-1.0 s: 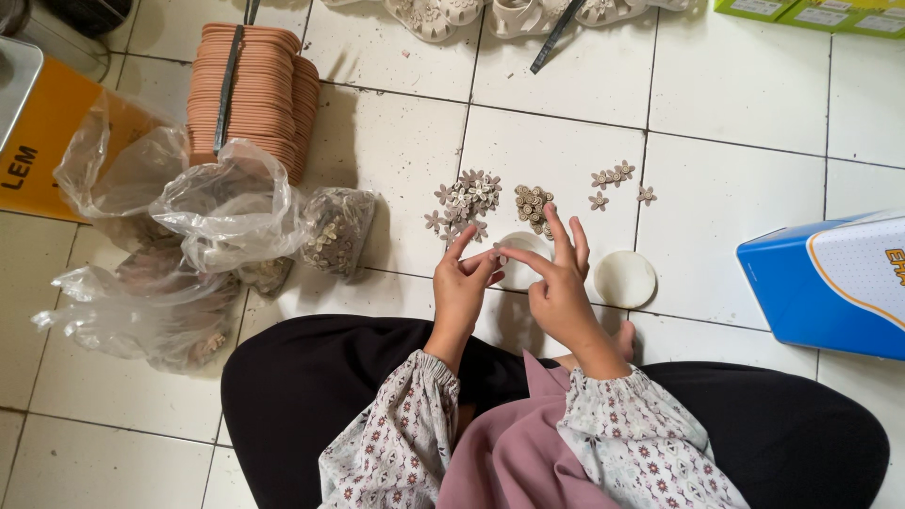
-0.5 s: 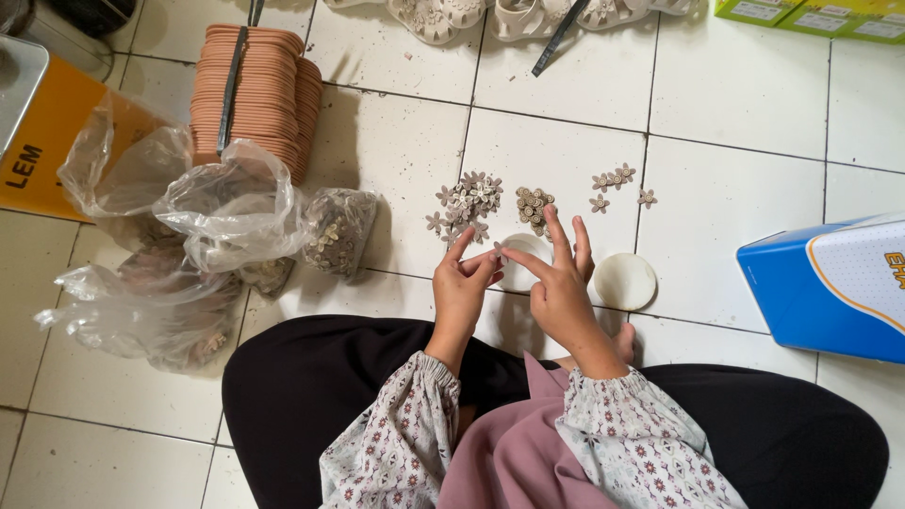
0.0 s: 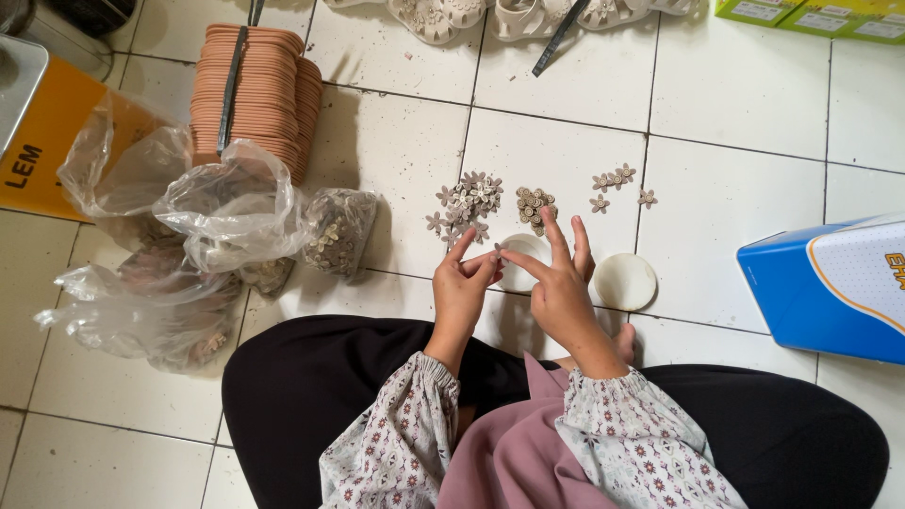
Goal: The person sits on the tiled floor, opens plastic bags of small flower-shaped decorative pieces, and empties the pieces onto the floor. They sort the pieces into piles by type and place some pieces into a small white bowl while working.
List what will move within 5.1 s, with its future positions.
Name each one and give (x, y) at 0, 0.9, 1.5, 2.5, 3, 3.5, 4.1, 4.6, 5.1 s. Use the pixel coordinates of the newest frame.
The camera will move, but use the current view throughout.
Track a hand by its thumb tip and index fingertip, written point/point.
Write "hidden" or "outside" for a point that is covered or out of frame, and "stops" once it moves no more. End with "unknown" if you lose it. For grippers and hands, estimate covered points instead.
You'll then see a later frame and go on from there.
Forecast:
small taupe flower-shaped piece: (498, 250) (501, 258) (504, 259) (503, 250) (501, 249) (498, 253) (490, 301) (521, 302) (514, 291)
small round beige rosette: hidden (559, 235) hidden hidden (501, 249) (497, 270) (490, 299) (520, 302) (513, 292)
left hand: (494, 255)/(472, 230) (493, 256)/(473, 233) (495, 255)/(475, 233) (498, 252)/(477, 228) (490, 251)/(476, 226) (497, 249)/(472, 223) (473, 296)/(463, 265) (513, 302)/(492, 261) (494, 282)/(476, 249)
right hand: (550, 285)/(504, 259) (590, 251)/(589, 218) (564, 230)/(570, 201) (515, 251)/(527, 222) (525, 257)/(530, 224) (550, 248)/(559, 211) (563, 312)/(561, 270) (549, 299)/(547, 264) (544, 294)/(541, 259)

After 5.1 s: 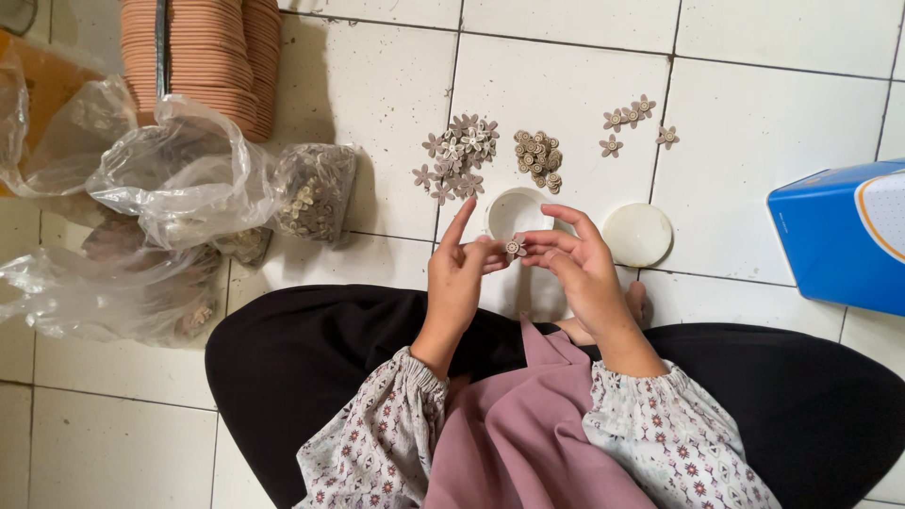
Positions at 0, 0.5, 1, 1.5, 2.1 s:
small taupe flower-shaped piece: (513, 247) (522, 258) (542, 232) (659, 131) (659, 131)
small round beige rosette: (513, 247) (562, 208) (611, 169) (659, 131) (659, 131)
left hand: (491, 239)/(471, 201) (515, 254)/(472, 200) (518, 249)/(478, 197) (497, 238)/(493, 226) (434, 200)/(438, 188)
right hand: (546, 250)/(543, 211) (535, 248)/(534, 214) (560, 222)/(576, 188) (638, 191)/(664, 163) (568, 179)/(573, 144)

